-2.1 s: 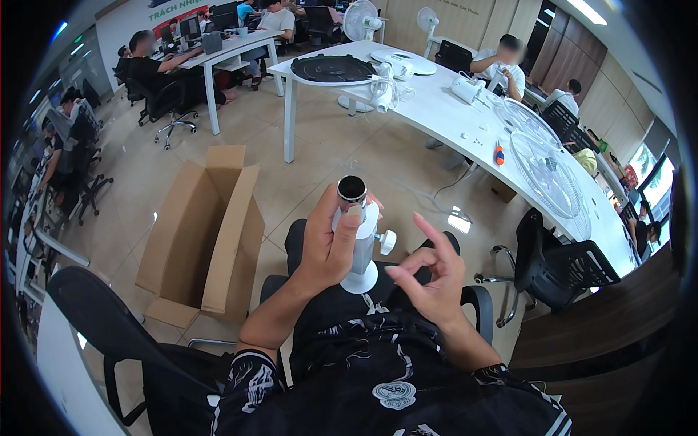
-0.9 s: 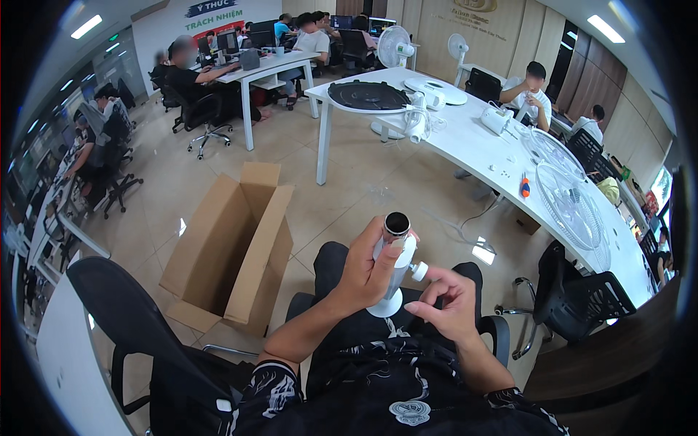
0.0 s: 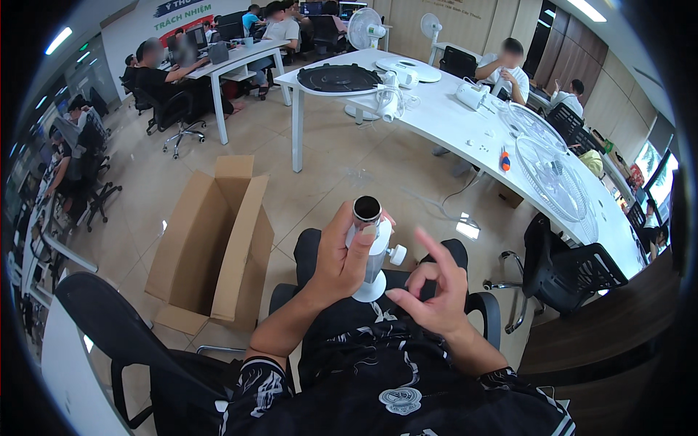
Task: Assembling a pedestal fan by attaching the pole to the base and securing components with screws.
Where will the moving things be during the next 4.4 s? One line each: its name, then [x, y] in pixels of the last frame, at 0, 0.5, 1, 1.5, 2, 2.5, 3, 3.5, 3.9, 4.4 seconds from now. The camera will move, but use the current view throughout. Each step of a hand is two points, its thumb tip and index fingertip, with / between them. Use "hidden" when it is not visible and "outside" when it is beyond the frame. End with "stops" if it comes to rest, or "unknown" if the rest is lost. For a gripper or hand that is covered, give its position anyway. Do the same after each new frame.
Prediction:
white fan pole with chrome tube: [374, 256] [372, 255] [371, 254] [370, 253] [370, 252] [369, 253] [373, 252] [377, 264] [384, 265] [387, 269]
small white locking knob: [397, 255] [395, 253] [394, 252] [393, 252] [392, 250] [391, 251] [394, 251] [396, 273] [404, 270] [408, 274]
left hand: [366, 233]/[375, 219] [365, 228]/[378, 217] [363, 226]/[376, 215] [361, 229]/[371, 215] [362, 228]/[373, 215] [360, 228]/[372, 215] [362, 228]/[372, 216] [375, 248]/[385, 234] [383, 251]/[390, 235] [387, 257]/[392, 238]
right hand: [383, 294]/[389, 264] [391, 305]/[397, 257] [387, 297]/[391, 265] [397, 288]/[410, 238] [396, 302]/[395, 263] [392, 305]/[393, 261] [401, 283]/[406, 257] [400, 294]/[404, 263] [395, 286]/[403, 271] [407, 271]/[412, 264]

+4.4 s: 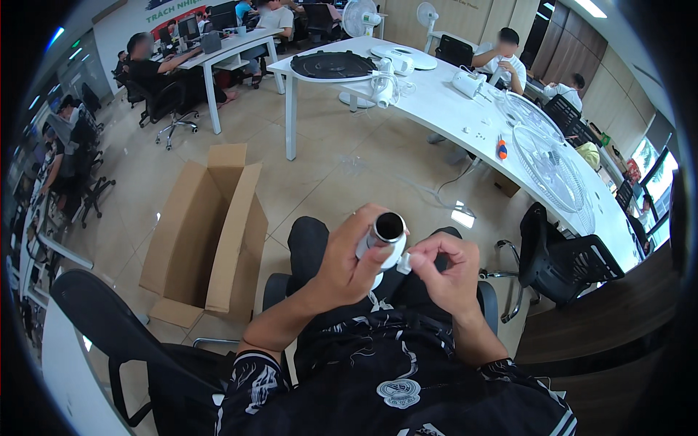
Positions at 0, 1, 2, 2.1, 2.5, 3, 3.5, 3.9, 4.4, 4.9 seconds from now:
white fan pole with chrome tube: [383, 258] [375, 247] [376, 248] [385, 250] [378, 242] [376, 244] [383, 247] [381, 241] [360, 228] [368, 231]
small white locking knob: [405, 263] [399, 247] [399, 248] [405, 254] [401, 246] [399, 241] [403, 247] [399, 240] [377, 217] [380, 218]
left hand: [384, 245]/[388, 226] [379, 232]/[382, 215] [381, 232]/[383, 215] [385, 238]/[386, 219] [376, 230]/[379, 213] [377, 227]/[379, 209] [389, 238]/[385, 216] [378, 224]/[378, 207] [345, 197]/[352, 186] [350, 195]/[356, 184]
right hand: [404, 260]/[409, 252] [389, 261]/[403, 235] [394, 262]/[403, 231] [394, 256]/[401, 226] [384, 260]/[401, 231] [388, 254]/[400, 235] [400, 234]/[409, 263] [386, 250]/[398, 222] [360, 236]/[373, 220] [366, 232]/[380, 214]

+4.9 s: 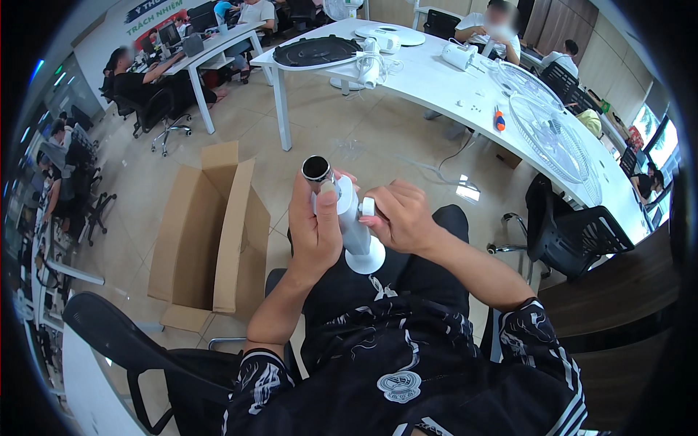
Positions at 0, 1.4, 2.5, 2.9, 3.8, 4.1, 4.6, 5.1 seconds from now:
white fan pole with chrome tube: [351, 223] [360, 224] [356, 226] [359, 225] [364, 222] [403, 204] [428, 208] [449, 215]
left hand: [327, 188]/[336, 174] [338, 190]/[346, 180] [324, 184]/[345, 178] [332, 198]/[345, 184] [374, 252]/[379, 174] [334, 197]/[332, 186] [331, 167]/[323, 163] [313, 78]/[315, 62]
right hand: [354, 223]/[368, 203] [365, 212]/[379, 217] [362, 213]/[378, 219] [369, 215]/[378, 231] [363, 239]/[366, 204] [385, 220]/[389, 201] [405, 217]/[407, 202] [429, 220]/[427, 208]

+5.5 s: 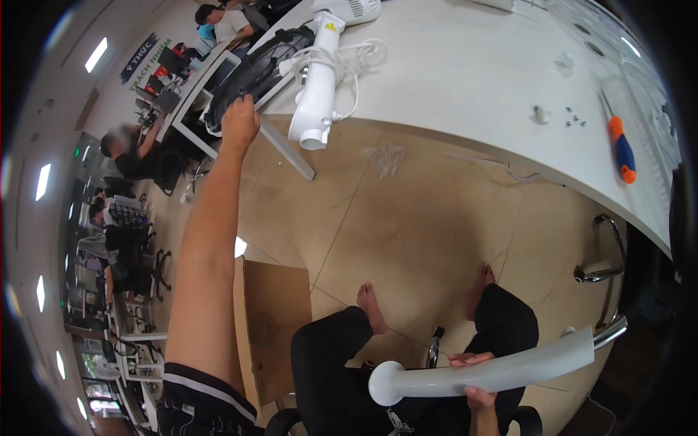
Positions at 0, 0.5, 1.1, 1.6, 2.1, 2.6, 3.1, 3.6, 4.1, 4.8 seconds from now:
white fan pole with chrome tube: [496, 374] [491, 375] [491, 375] [486, 368] [477, 362] [408, 394] [382, 427] [384, 431] [367, 428] outside
round white fan base with black underside: [262, 72] [259, 78] [252, 77] [220, 75] [173, 119] [162, 324] [166, 383] [191, 400] [194, 399] [176, 415]
left hand: [252, 114]/[248, 101] [246, 117]/[241, 108] [214, 122]/[204, 116] [178, 71]/[160, 75] [101, 74]/[96, 98] [49, 281]/[65, 304] [68, 381]/[82, 390] [113, 417]/[123, 419] [133, 419]/[132, 410] unknown
right hand: [467, 391]/[469, 362] [462, 392]/[463, 363] [457, 392]/[461, 364] [450, 386]/[457, 360] [447, 377]/[457, 349] [453, 396]/[445, 362] [408, 433]/[402, 402] outside/[375, 408] outside/[347, 408] outside

